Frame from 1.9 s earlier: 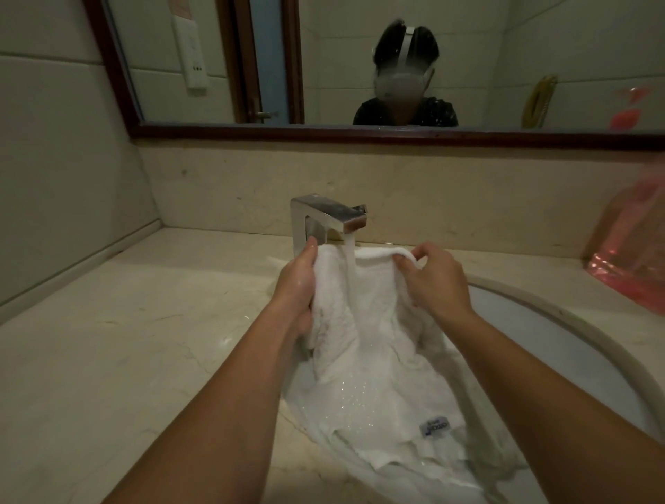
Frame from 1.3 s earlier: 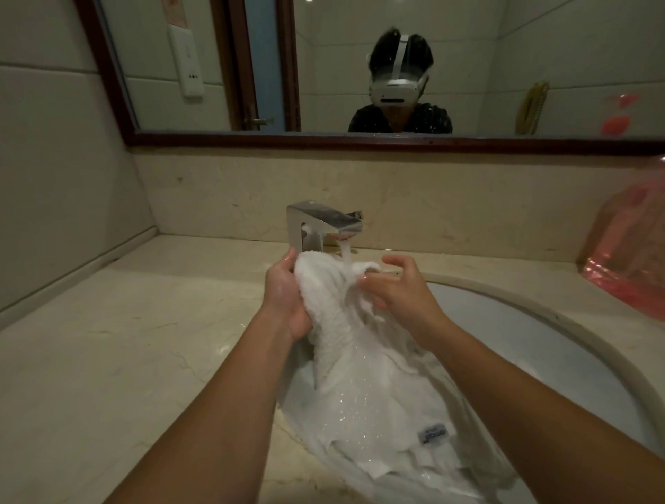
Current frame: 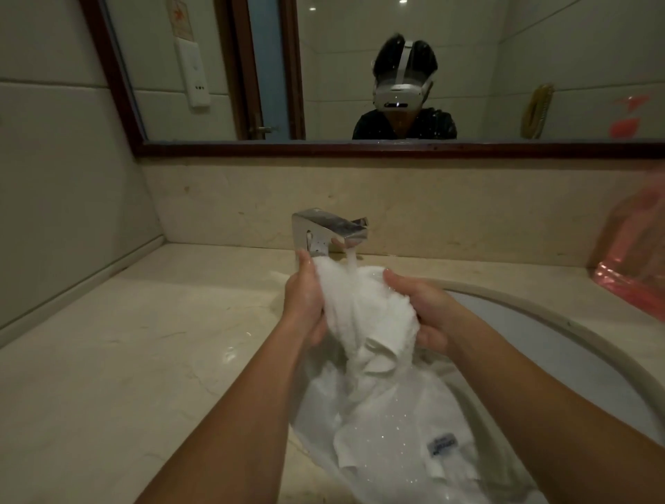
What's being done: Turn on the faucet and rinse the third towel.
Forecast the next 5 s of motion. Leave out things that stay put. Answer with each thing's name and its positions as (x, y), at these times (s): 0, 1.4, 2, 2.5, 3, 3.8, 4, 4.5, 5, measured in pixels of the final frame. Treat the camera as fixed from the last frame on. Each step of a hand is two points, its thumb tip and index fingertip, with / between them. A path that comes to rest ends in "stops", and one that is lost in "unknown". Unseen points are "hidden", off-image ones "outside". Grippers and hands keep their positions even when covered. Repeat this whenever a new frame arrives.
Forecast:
white towel: (382, 369) (405, 354) (380, 361) (373, 375) (374, 368) (391, 381) (386, 376) (392, 371) (392, 375)
left hand: (306, 247)/(336, 267) (326, 245)/(374, 286) (307, 243)/(328, 274) (316, 248)/(346, 277) (316, 242)/(347, 278) (345, 251)/(384, 286) (329, 253)/(367, 267) (381, 281)/(384, 282) (354, 272)/(370, 273)
right hand: (381, 276)/(364, 291) (421, 248)/(394, 263) (400, 263)/(395, 271) (359, 274)/(337, 296) (378, 259)/(367, 271) (387, 297)/(393, 291) (368, 306)/(399, 288) (404, 291)/(382, 296) (388, 274)/(365, 287)

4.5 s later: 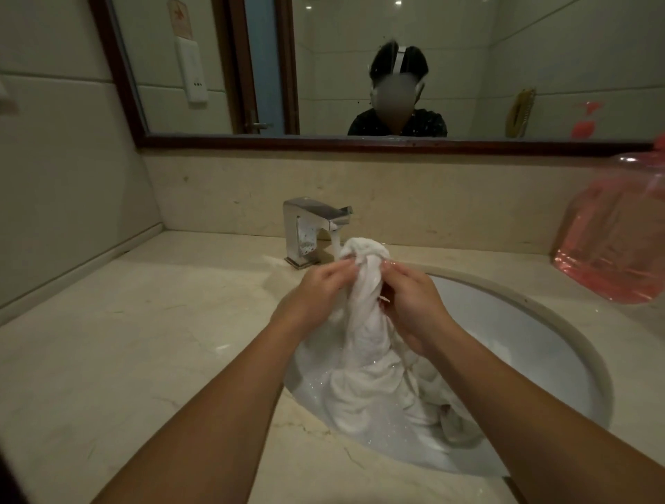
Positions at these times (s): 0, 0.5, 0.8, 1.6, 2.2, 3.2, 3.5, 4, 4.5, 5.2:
white towel: (369, 338) (369, 341) (364, 349) (361, 333) (364, 330) (358, 339) (356, 344) (359, 335) (356, 341) (355, 333)
left hand: (360, 259)/(365, 262) (337, 253)/(352, 254) (324, 255)/(344, 266) (312, 245)/(337, 251) (312, 243)/(327, 244) (312, 249)/(332, 266) (317, 242)/(338, 265) (315, 238)/(346, 269) (303, 242)/(326, 260) (306, 240)/(323, 263)
right hand: (381, 269)/(361, 274) (366, 252)/(347, 265) (370, 263)/(353, 273) (364, 244)/(349, 249) (361, 246)/(344, 257) (346, 248)/(344, 266) (349, 247)/(333, 266) (367, 241)/(342, 261) (337, 252)/(336, 262) (364, 242)/(360, 247)

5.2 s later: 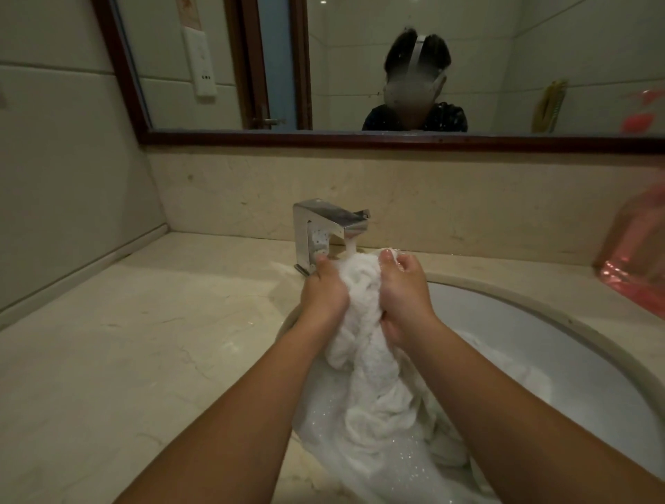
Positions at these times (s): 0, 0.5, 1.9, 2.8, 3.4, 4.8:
white towel: (372, 353) (379, 341) (370, 328) (358, 333) (355, 345) (356, 344)
left hand: (317, 248)/(337, 272) (311, 236)/(330, 261) (293, 240)/(333, 258) (301, 234)/(330, 262) (328, 252)/(352, 271) (330, 231)/(331, 242)
right hand: (383, 251)/(378, 256) (397, 241)/(400, 250) (397, 267)/(398, 261) (397, 262)/(389, 249) (375, 276)/(358, 292) (377, 252)/(344, 266)

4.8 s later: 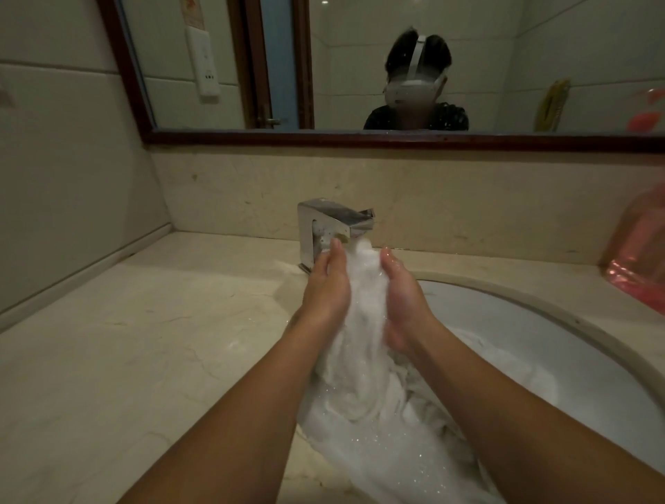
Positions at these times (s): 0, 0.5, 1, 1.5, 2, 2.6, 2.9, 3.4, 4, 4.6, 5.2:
white towel: (361, 343) (359, 359) (361, 346) (368, 333) (359, 337) (355, 346) (353, 339) (365, 328) stops
left hand: (335, 230)/(335, 241) (354, 232)/(351, 250) (341, 234)/(350, 250) (334, 245)/(341, 270) (306, 250)/(350, 270) (333, 240)/(342, 249) (326, 242)/(336, 252) (327, 239)/(336, 265) (330, 235)/(349, 257) (320, 230)/(336, 256) (300, 236)/(337, 254)
right hand: (382, 251)/(349, 265) (370, 251)/(351, 260) (381, 248)/(358, 261) (398, 239)/(373, 250) (373, 262)/(363, 267) (369, 262)/(364, 269) (373, 249)/(355, 268) (379, 244)/(376, 238) (380, 269)/(370, 267) (394, 245)/(384, 242) (394, 249)/(377, 256)

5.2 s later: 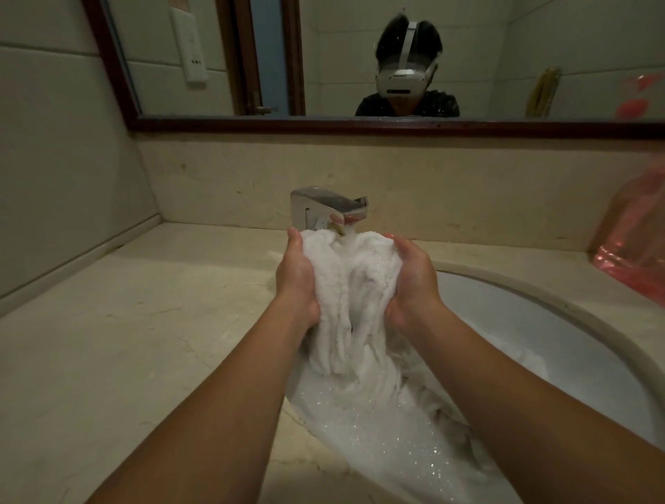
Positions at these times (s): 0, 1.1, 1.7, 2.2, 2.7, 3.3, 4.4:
white towel: (355, 317) (355, 319) (353, 327) (352, 341) (359, 320) (351, 319) (362, 322)
left hand: (293, 225)/(330, 243) (297, 223)/(327, 246) (327, 223)/(345, 240) (337, 230)/(346, 232) (338, 235)/(335, 240) (324, 239)/(345, 255) (339, 239)/(340, 243)
right hand: (388, 237)/(370, 244) (384, 236)/(374, 240) (361, 238)/(357, 246) (367, 243)/(350, 258) (385, 239)/(370, 248) (351, 250)/(348, 256) (381, 249)/(372, 255)

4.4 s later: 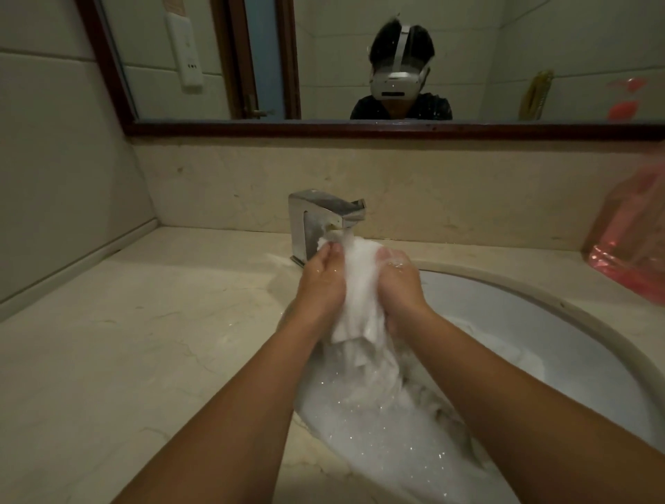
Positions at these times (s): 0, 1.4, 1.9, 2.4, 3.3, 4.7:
white towel: (362, 324) (373, 326) (362, 334) (362, 324) (358, 318) (345, 298)
left hand: (338, 241)/(338, 245) (345, 241)/(352, 249) (317, 228)/(341, 256) (309, 243)/(330, 265) (317, 230)/(341, 256) (278, 233)/(331, 230)
right hand: (379, 251)/(370, 257) (388, 245)/(372, 242) (369, 255)/(363, 276) (380, 245)/(362, 258) (366, 249)/(351, 264) (374, 254)/(338, 276)

